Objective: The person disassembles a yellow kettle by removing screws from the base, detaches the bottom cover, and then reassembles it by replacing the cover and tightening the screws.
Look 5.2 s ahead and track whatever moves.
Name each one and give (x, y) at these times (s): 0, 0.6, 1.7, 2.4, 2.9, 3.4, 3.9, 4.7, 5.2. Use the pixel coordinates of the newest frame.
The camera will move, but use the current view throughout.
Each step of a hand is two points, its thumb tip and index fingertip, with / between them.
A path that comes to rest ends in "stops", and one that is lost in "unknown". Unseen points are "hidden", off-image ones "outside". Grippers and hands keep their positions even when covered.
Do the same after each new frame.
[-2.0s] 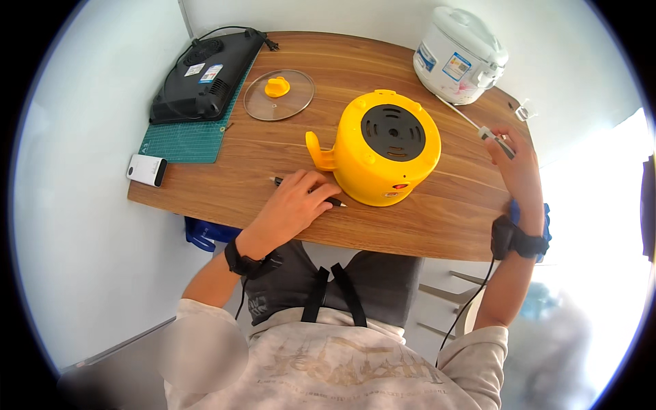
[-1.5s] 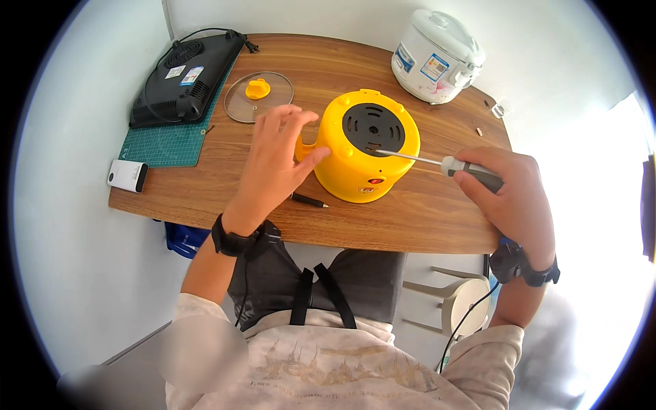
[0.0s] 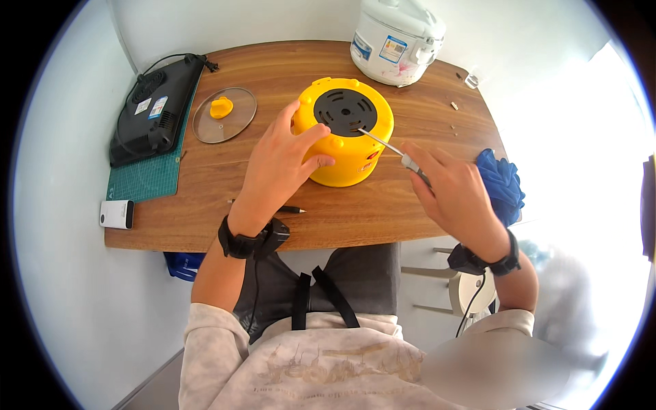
round black vented base cover: (345, 112) (354, 99) (284, 147) (204, 162) (205, 176) (201, 170) stops
screwdriver with grey and white handle: (403, 156) (397, 162) (341, 209) (338, 224) (425, 110) (431, 87) (433, 93) (424, 95) (421, 96)
black pen grip section: (291, 209) (291, 209) (291, 209) (291, 209) (291, 209) (291, 209) (291, 209) (247, 188) (232, 182)
clear pen barrel with black clip: (247, 204) (247, 204) (247, 204) (247, 204) (247, 204) (247, 204) (247, 204) (229, 202) (217, 198)
left hand: (327, 160)/(322, 131) (329, 143)/(313, 113) (269, 178)/(256, 174) (191, 174)/(183, 169) (191, 182)/(185, 173) (181, 172)/(179, 174) (254, 206)/(252, 192) (233, 208)/(231, 196) (220, 202)/(217, 192)
right hand: (416, 177)/(410, 148) (408, 182)/(405, 153) (354, 228)/(346, 192) (351, 241)/(340, 209) (425, 129)/(428, 107) (428, 97)/(431, 83) (432, 101)/(433, 91) (424, 104)/(425, 92) (420, 105)/(420, 95)

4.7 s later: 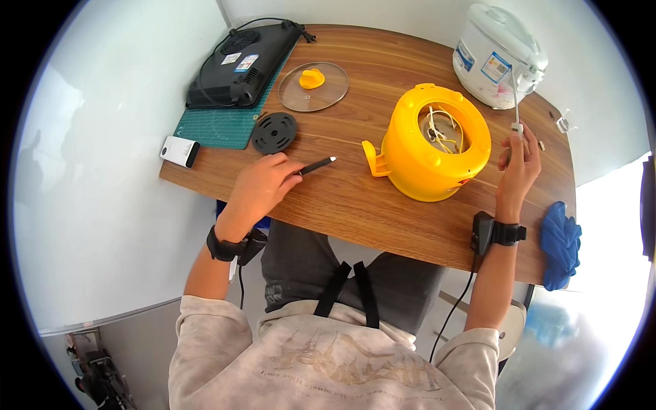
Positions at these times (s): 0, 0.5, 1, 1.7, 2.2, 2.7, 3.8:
yellow electric kettle: (436, 142) (436, 142) (436, 142) (436, 142) (436, 142) (433, 133) (412, 75)
screwdriver with grey and white handle: (517, 125) (513, 125) (497, 147) hidden hidden hidden hidden
black pen grip section: (318, 165) (305, 154) (306, 157) (306, 158) (304, 160) (304, 160) (317, 159)
clear pen barrel with black clip: (296, 173) (285, 165) (284, 168) (278, 171) (274, 176) (274, 176) hidden
left hand: (298, 179)/(299, 167) (287, 170)/(287, 159) (288, 170)/(289, 159) (284, 169)/(287, 157) (359, 183)/(355, 170) (368, 145)/(366, 149) (298, 166)/(295, 159)
right hand: (515, 134)/(518, 122) (511, 134)/(513, 123) (486, 142)/(491, 136) (478, 153)/(480, 144) (479, 152)/(484, 136) (450, 180)/(477, 134) (433, 124)/(443, 121)

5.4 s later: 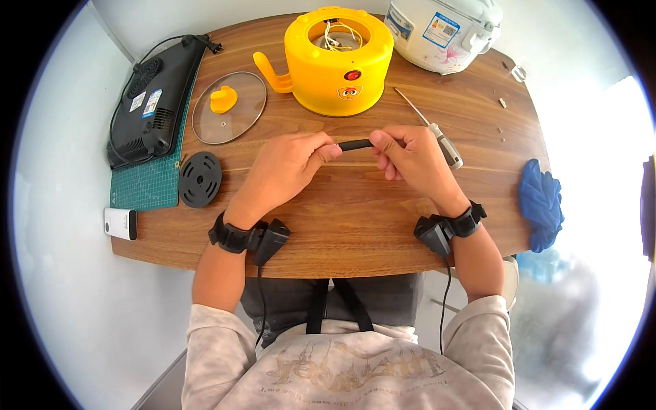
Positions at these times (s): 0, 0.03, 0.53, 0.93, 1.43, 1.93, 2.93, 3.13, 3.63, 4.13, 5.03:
black pen grip section: (356, 145) (356, 145) (355, 137) (361, 141) (355, 141) (372, 134) (364, 156) (364, 156) (364, 156) (364, 156) (369, 167)
clear pen barrel with black clip: hidden hidden (309, 147) (313, 150) (309, 151) (307, 148) (304, 147) (307, 151) (291, 138) (304, 140) (300, 158)
thin pen ink refill: hidden hidden hidden hidden hidden (343, 141) (347, 139) (354, 146) (381, 125) (362, 150) (347, 164)
left hand: (334, 152)/(325, 151) (334, 152)/(325, 154) (333, 139)/(327, 157) (339, 146)/(330, 159) (336, 144)/(328, 158) (332, 143)/(323, 158) (334, 142)/(301, 162) (339, 149)/(305, 166) (318, 134)/(296, 149) (318, 143)/(307, 141) (317, 151)/(299, 141)
right hand: (372, 134)/(377, 157) (371, 135)/(376, 155) (372, 138)/(377, 142) (375, 137)/(377, 125) (376, 137)/(379, 127) (378, 137)/(375, 132) (372, 151)/(376, 130) (368, 152)/(369, 139) (413, 118)/(407, 115) (397, 144)/(391, 139) (382, 173)/(377, 160)

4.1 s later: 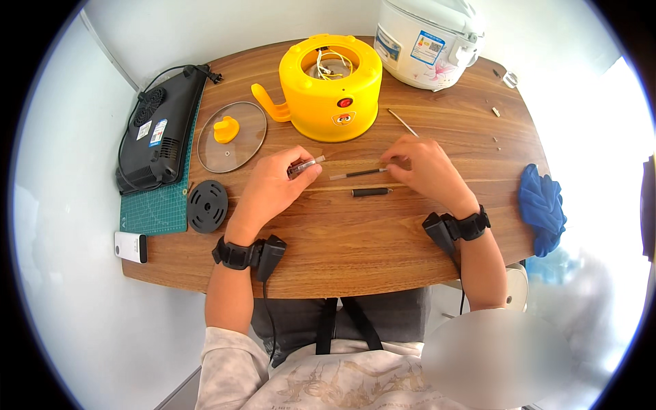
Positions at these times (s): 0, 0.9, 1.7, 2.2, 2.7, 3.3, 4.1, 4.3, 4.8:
round black vented base cover: (207, 207) (207, 207) (207, 207) (207, 207) (207, 207) (227, 198) (233, 193) stops
clear pen barrel with black clip: (304, 166) (302, 183) stops
thin pen ink refill: (361, 172) (345, 188) stops
left hand: (318, 169)/(307, 167) (318, 176)/(300, 167) (203, 201)/(202, 201) (187, 193)/(186, 187) (179, 190)/(177, 190) (206, 205)/(204, 200) (195, 185)/(192, 188) (184, 189)/(181, 191) (184, 190)/(180, 195)
right hand: (394, 165)/(389, 160) (381, 193)/(376, 181) (382, 189)/(377, 178) stops

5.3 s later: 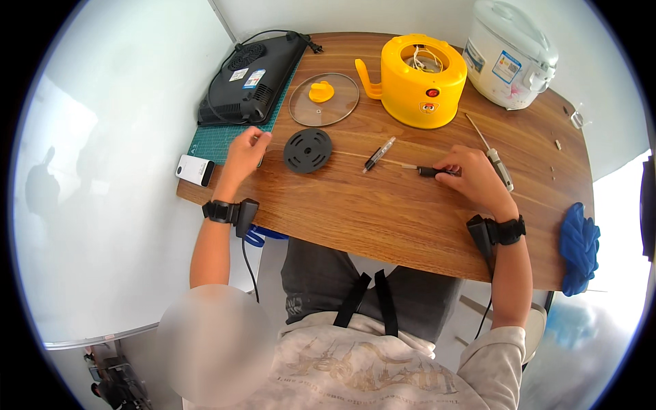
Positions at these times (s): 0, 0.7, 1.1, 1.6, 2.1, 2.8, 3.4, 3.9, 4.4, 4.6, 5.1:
round black vented base cover: (308, 151) (309, 150) (282, 140) stops
black pen grip section: (432, 171) (429, 171) (429, 171) (433, 171) (430, 171) (428, 172) (428, 172) (432, 173) (432, 166) (432, 166) (438, 159)
clear pen barrel with black clip: (379, 154) (379, 154) (379, 154) (379, 154) (341, 149) (315, 146) stops
thin pen ink refill: (414, 167) (414, 167) (414, 167) (414, 167) (414, 167) (414, 167) (414, 167) (417, 166) (420, 165) (424, 171) (412, 143)
left hand: (270, 135)/(264, 144) (285, 148)/(286, 151) (261, 144)/(262, 146) (338, 152)/(326, 149) (335, 161)/(322, 163) (341, 395)/(360, 389) outside (430, 213)/(420, 205) (401, 165)/(402, 155) (400, 166)/(400, 159) (392, 128)/(391, 128)

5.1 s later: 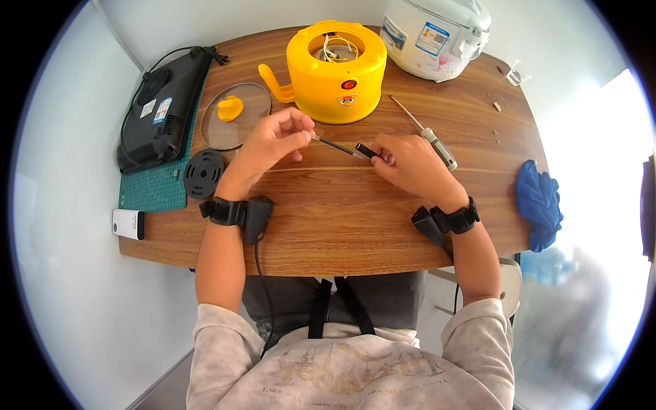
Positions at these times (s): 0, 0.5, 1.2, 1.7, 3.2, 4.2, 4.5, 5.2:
black pen grip section: (369, 153) (371, 147) (367, 151) (366, 147) (364, 144) (367, 132) (366, 134) (359, 143)
clear pen barrel with black clip: (235, 173) (235, 173) (235, 173) (235, 173) (235, 173) (235, 173) (245, 158) (304, 136)
thin pen ink refill: (336, 147) (315, 133) (319, 129) (337, 137) (339, 140) (347, 123) (345, 125) (336, 139)
left hand: (311, 133)/(311, 132) (287, 112)/(291, 107) (287, 112)/(289, 109) (308, 128)/(307, 123) (324, 139)/(321, 137) (255, 152)/(242, 137) (252, 171)/(254, 146) (303, 140)/(306, 128)
right hand: (378, 159)/(381, 156) (377, 155)/(372, 142) (374, 159)/(366, 143) (372, 158)/(365, 139) (367, 153)/(369, 141) (375, 142)/(366, 127) (372, 143)/(365, 128) (365, 150)/(357, 137)

